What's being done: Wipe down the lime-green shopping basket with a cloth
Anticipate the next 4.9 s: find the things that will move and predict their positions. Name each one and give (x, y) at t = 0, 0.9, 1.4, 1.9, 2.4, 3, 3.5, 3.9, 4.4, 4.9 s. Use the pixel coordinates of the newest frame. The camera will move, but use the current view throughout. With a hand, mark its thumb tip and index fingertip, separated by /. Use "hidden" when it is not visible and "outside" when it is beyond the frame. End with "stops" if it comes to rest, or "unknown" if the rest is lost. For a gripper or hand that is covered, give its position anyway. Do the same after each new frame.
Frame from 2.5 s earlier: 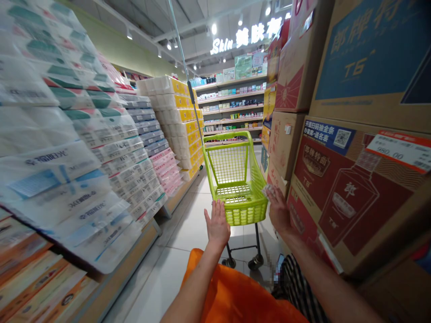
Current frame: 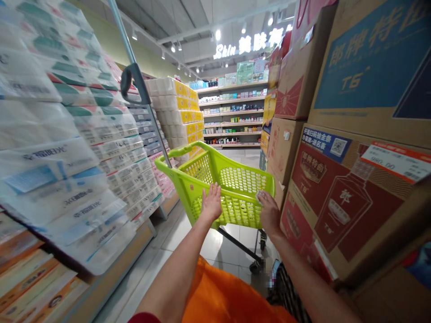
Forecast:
lime-green shopping basket cart: (219, 188) (212, 193) (216, 193) (215, 194) (214, 194) (214, 191) (217, 191) stops
small whitish cloth: (261, 196) (267, 192) (257, 186) (214, 186) (218, 186) (220, 187) (257, 187) (273, 208) (260, 189) (241, 205)
left hand: (216, 206)/(220, 187) (221, 212)/(223, 192) (212, 206)/(211, 187) (176, 200)/(169, 182) (174, 201)/(172, 183) (206, 203)/(207, 187) (218, 205)/(220, 187) (231, 218)/(234, 200) (228, 220)/(229, 201) (220, 220)/(221, 202)
right hand: (263, 205)/(254, 195) (273, 201)/(266, 190) (253, 196)/(245, 185) (222, 193)/(216, 185) (215, 195)/(207, 185) (230, 198)/(220, 190) (261, 195)/(253, 187) (276, 212)/(268, 203) (265, 207)/(256, 197) (247, 210)/(236, 205)

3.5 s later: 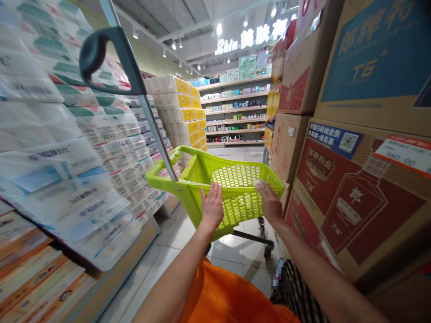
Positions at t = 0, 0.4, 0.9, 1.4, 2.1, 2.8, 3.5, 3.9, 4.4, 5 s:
small whitish cloth: (259, 186) (277, 207) (262, 187) (243, 204) (226, 203) (190, 192) (202, 189) (228, 180) (245, 200) (264, 187)
left hand: (220, 204)/(221, 185) (233, 217)/(236, 198) (230, 219)/(231, 200) (222, 219)/(223, 201) (209, 220)/(212, 200) (185, 222)/(183, 203) (190, 216)/(185, 197) (219, 208)/(218, 188) (231, 208)/(232, 191) (247, 207)/(251, 191)
right hand: (264, 194)/(255, 186) (280, 212)/(271, 202) (268, 206)/(258, 196) (249, 210)/(238, 204) (232, 209)/(221, 204) (198, 207)/(186, 202) (210, 203)/(198, 198) (234, 196)/(225, 191) (250, 205)/(242, 202) (268, 204)/(259, 197)

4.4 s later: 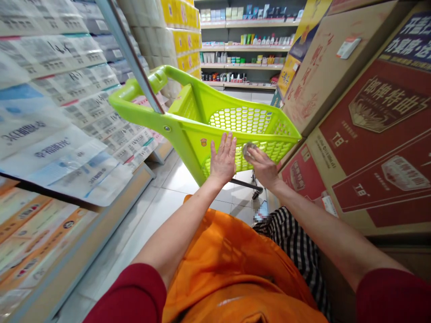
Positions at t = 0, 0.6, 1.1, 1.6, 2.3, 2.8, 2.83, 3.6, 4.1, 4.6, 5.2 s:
lime-green shopping basket cart: (215, 128) (215, 126) (213, 130) (214, 132) (218, 127) (221, 127) (223, 127) (224, 126) (227, 122) (228, 122) (231, 121)
small whitish cloth: (249, 151) (275, 136) (276, 157) (292, 148) (265, 124) (281, 124) (287, 125) (243, 121) (237, 120) (200, 109) outside
left hand: (231, 159)/(235, 138) (250, 158)/(258, 141) (259, 161)/(270, 144) (258, 163)/(268, 146) (235, 149)/(241, 129) (227, 144)/(231, 125) (226, 144)/(230, 125) (217, 142)/(219, 120) (176, 130)/(170, 102) (163, 128)/(161, 104) (150, 123)/(150, 98)
right hand: (254, 156)/(244, 153) (275, 157)/(266, 149) (282, 162)/(272, 154) (290, 157)/(284, 148) (275, 137)/(265, 128) (278, 136)/(268, 127) (281, 135)/(272, 126) (250, 135)/(238, 125) (237, 131)/(226, 121) (206, 127)/(192, 116) outside

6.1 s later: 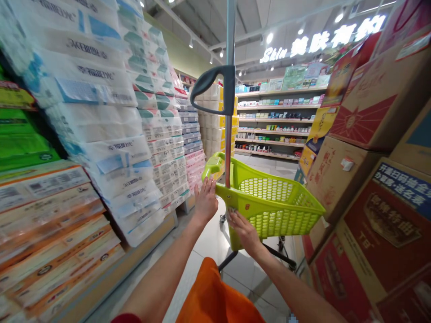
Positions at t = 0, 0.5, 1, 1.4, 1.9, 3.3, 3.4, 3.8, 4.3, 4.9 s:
lime-green shopping basket cart: (259, 200) (259, 195) (259, 197) (259, 195) (256, 196) (253, 196) (253, 196) (253, 193) (258, 189) (261, 191)
small whitish cloth: (230, 214) (231, 196) (242, 186) (251, 188) (277, 195) (307, 205) (288, 200) (281, 195) (242, 181) (254, 181)
left hand: (212, 198)/(215, 181) (219, 221)/(222, 204) (234, 208)/(238, 191) (241, 202)/(245, 189) (246, 204)/(250, 190) (247, 210)/(251, 194) (248, 209)/(251, 194) (249, 206)/(251, 191) (225, 189)/(226, 176) (252, 193)/(246, 185)
right hand: (236, 222)/(226, 215) (237, 216)/(228, 209) (252, 198)/(244, 189) (262, 202)/(253, 192) (280, 207)/(271, 196) (306, 215)/(297, 203) (296, 214)/(286, 202) (287, 207)/(277, 195) (246, 193)/(238, 182) (260, 192)/(250, 182)

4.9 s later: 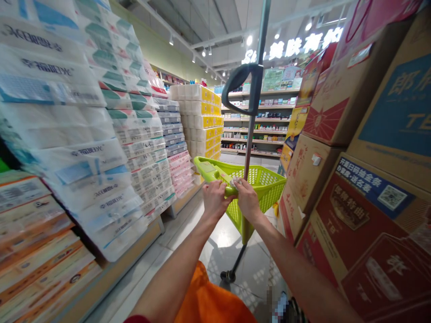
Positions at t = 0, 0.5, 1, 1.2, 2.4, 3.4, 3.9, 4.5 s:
small whitish cloth: (235, 182) (249, 185) (266, 184) (264, 188) (236, 174) (265, 183) (272, 185) (238, 175)
left hand: (233, 194)/(228, 187) (251, 192)/(243, 182) (265, 186)/(266, 178) (265, 189)/(264, 181) (238, 177)/(240, 173) (260, 185)/(263, 181) (269, 186)/(272, 183) (244, 178)/(247, 174)
right hand: (241, 193)/(232, 184) (260, 194)/(248, 185) (267, 193)/(269, 170) (270, 194)/(271, 173) (272, 188)/(267, 176) (279, 188)/(274, 175) (279, 187)/(274, 177) (285, 186)/(278, 176)

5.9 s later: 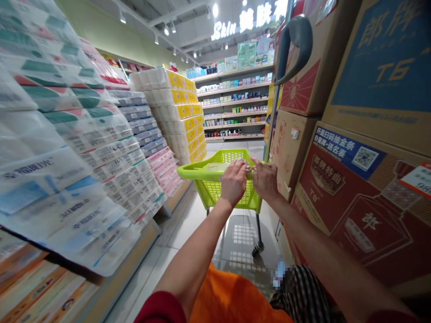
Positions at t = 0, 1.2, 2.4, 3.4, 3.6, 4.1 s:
small whitish cloth: (245, 166) (247, 167) (237, 165) (237, 164) (222, 165) (238, 165)
left hand: (237, 172)/(240, 165) (239, 171)/(242, 165) (234, 170)/(236, 164) (231, 170)/(234, 164) (224, 169)/(226, 162) (233, 171)/(236, 164)

